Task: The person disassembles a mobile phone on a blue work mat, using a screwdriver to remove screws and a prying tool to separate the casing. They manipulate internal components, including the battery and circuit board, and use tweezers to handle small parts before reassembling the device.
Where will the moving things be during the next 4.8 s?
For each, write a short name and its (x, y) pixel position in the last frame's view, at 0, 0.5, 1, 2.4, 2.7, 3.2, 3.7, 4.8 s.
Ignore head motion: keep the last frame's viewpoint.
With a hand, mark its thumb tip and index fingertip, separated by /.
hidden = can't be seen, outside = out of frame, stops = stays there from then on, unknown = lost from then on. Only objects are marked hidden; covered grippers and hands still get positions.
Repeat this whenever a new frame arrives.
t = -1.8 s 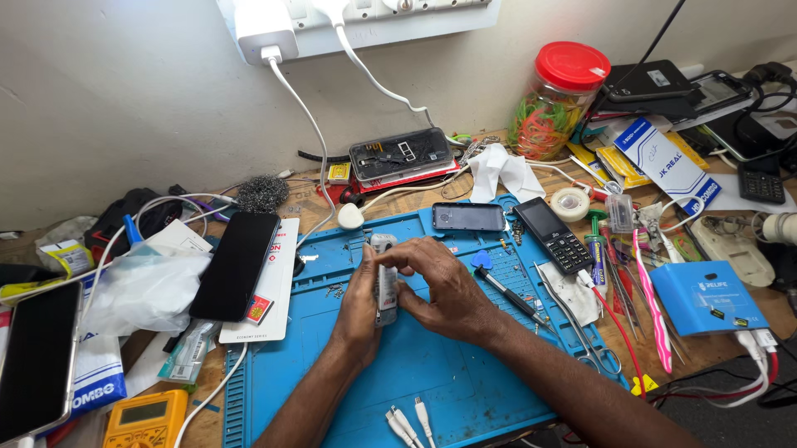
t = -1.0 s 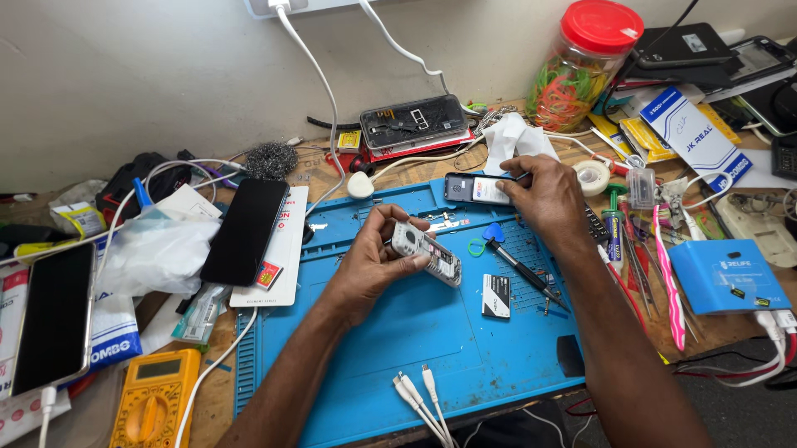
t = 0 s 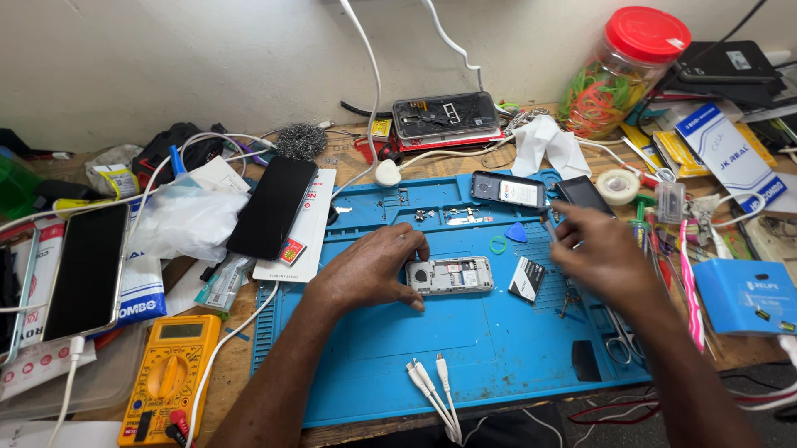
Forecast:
black and silver screwdriver: (552, 235) (451, 265) (459, 269) (466, 273) (464, 275) (465, 274) (463, 276) (558, 237)
left hand: (415, 317)/(421, 262) (409, 312)/(427, 268) (420, 314)/(421, 271) (427, 311)/(460, 277) (426, 310)/(458, 279) (423, 311)/(454, 278) (424, 307)/(442, 276) (423, 310)/(454, 274)
right hand: (552, 245)/(550, 210) (468, 269)/(477, 219) (473, 278)/(482, 234) (461, 289)/(476, 248) (462, 288)/(477, 245) (462, 288)/(478, 243) (463, 288)/(481, 244) (546, 255)/(607, 214)

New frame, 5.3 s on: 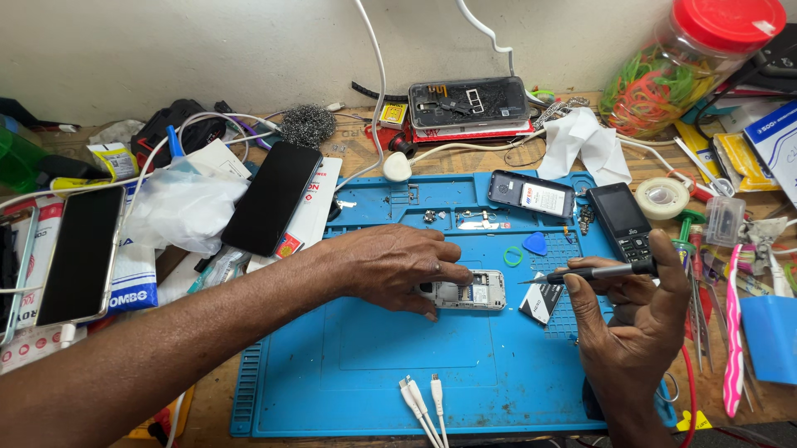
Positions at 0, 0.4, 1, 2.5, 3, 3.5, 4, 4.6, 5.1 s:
black and silver screwdriver: (595, 271) (596, 272) (586, 275) (568, 272) (579, 275) (570, 270) stops
small pink SIM card: hidden hidden hidden (451, 276) (357, 273) hidden hidden hidden hidden
left hand: (431, 320)/(470, 285) (435, 320)/(468, 279) (434, 321)/(454, 287) (457, 286)/(458, 285) (356, 266)/(360, 267) (451, 322)/(485, 290) (446, 317)/(477, 288) stops
right hand: (571, 280)/(651, 233) (570, 283)/(656, 234) (561, 287)/(637, 233) (552, 283)/(619, 227) (554, 287)/(623, 230) (553, 283)/(617, 228) stops

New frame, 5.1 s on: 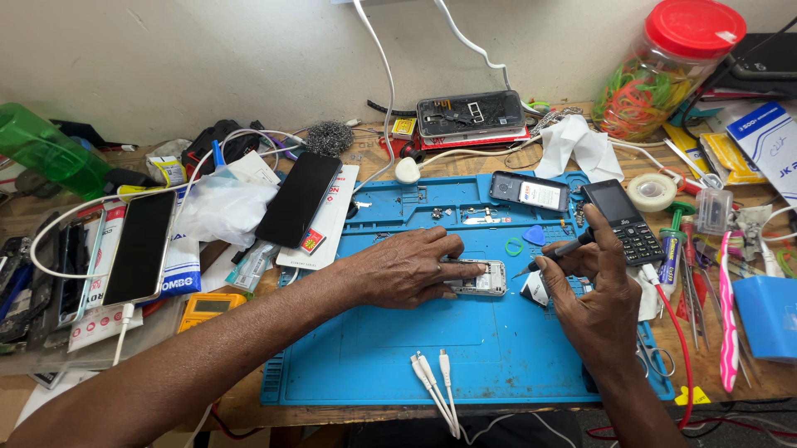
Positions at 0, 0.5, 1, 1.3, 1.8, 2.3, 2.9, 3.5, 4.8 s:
white-grey phone body: (471, 279) (471, 280) (465, 286) (460, 295) (455, 297) (453, 296) (450, 297) (456, 293) (446, 292)
black and silver screwdriver: (558, 253) (556, 252) (548, 262) (575, 308) stops
left hand: (452, 297)/(479, 272) (459, 263)/(486, 265) (450, 312)/(452, 267) (467, 310)/(468, 284) (465, 304)/(465, 275) (462, 310)/(466, 276) (459, 311)/(464, 282) (458, 307)/(459, 268) (446, 302)/(449, 264)
right hand: (541, 263)/(590, 208) (540, 264)/(589, 209) (545, 284)/(556, 224) (478, 307)/(476, 276) (470, 309)/(469, 277) (472, 284)/(472, 273) (468, 283)/(473, 274) (481, 285)/(476, 266) (456, 281)/(453, 245)

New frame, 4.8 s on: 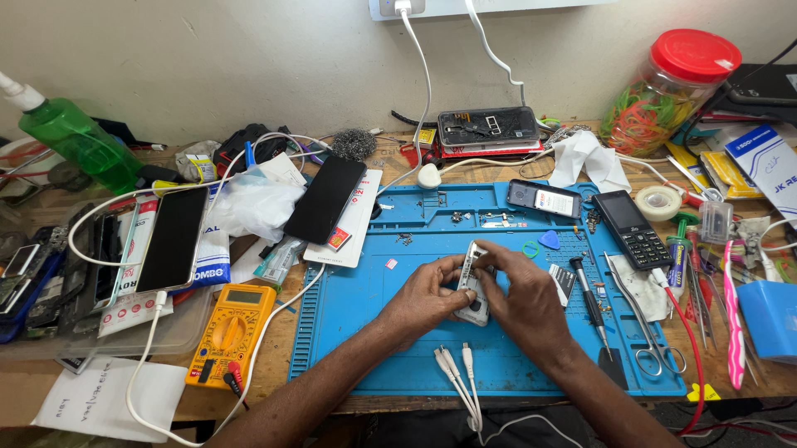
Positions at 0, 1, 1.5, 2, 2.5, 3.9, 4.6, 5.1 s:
white-grey phone body: (472, 284) (471, 282) (472, 283) (477, 273) (491, 266) (487, 265) (443, 279) (491, 291)
black and silver screwdriver: (592, 305) (592, 305) (592, 305) (592, 305) (592, 305) (592, 305) (582, 280) (639, 240)
left hand: (471, 294)/(472, 261) (476, 294)/(472, 256) (476, 296)/(471, 253) (469, 289)/(469, 248) (485, 291)/(479, 248) (451, 282)/(484, 251) (441, 317)/(435, 259) (472, 320)/(479, 264)
right hand: (481, 275)/(479, 240) (479, 271)/(477, 243) (481, 272)/(476, 238) (502, 258)/(508, 218) (486, 255)/(500, 220) (513, 272)/(473, 259) (577, 297)/(595, 268) (617, 264)/(639, 210)

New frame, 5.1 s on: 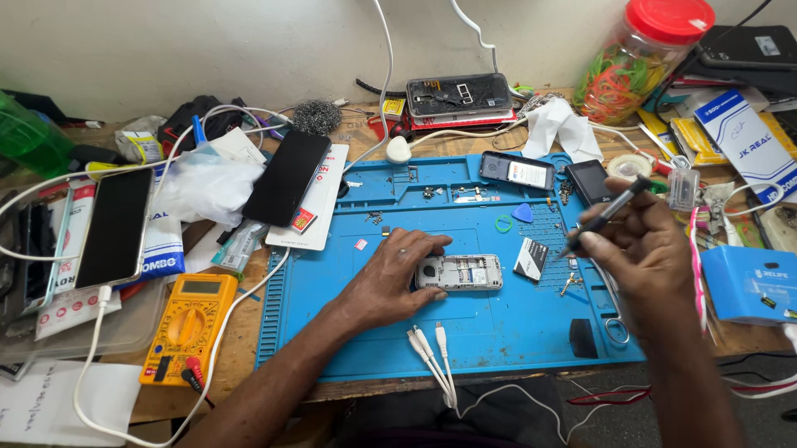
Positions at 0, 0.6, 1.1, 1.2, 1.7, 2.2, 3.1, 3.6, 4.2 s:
black and silver screwdriver: (606, 214) (485, 264) (470, 266) (467, 264) (465, 259) (459, 264) (474, 255) stops
left hand: (442, 301)/(448, 244) (441, 299)/(447, 246) (440, 299)/(446, 247) (441, 299)/(447, 247) (440, 298)/(448, 249) (457, 288)/(469, 261) (469, 275)/(471, 244) (474, 285)/(476, 244) (473, 283)/(475, 249)
right hand: (585, 239)/(607, 183) (477, 286)/(495, 235) (464, 288)/(468, 240) (467, 288)/(467, 236) (464, 285)/(462, 232) (465, 278)/(454, 233) (475, 271)/(469, 225) stops

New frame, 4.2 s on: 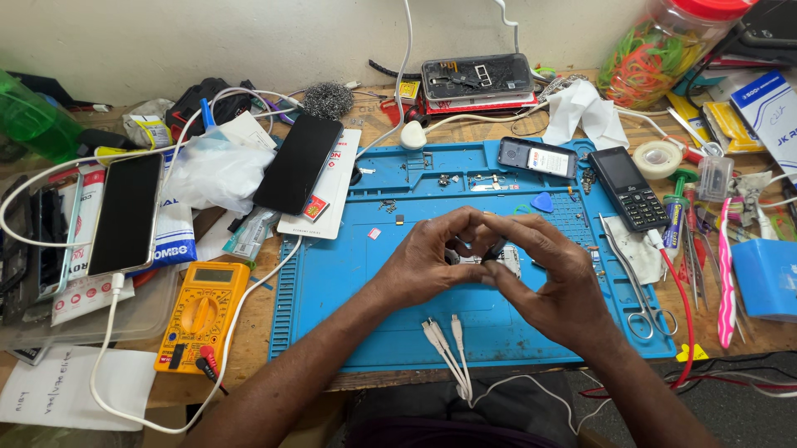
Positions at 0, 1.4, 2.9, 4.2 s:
black and silver screwdriver: (493, 251) (520, 230) (480, 218) (483, 223)
left hand: (491, 276)/(493, 240) (460, 293)/(459, 247) (462, 299)/(455, 256) (482, 247)/(482, 209)
right hand: (492, 267)/(485, 214) (500, 250)/(529, 194) (478, 246)/(473, 183) (480, 230)/(480, 182)

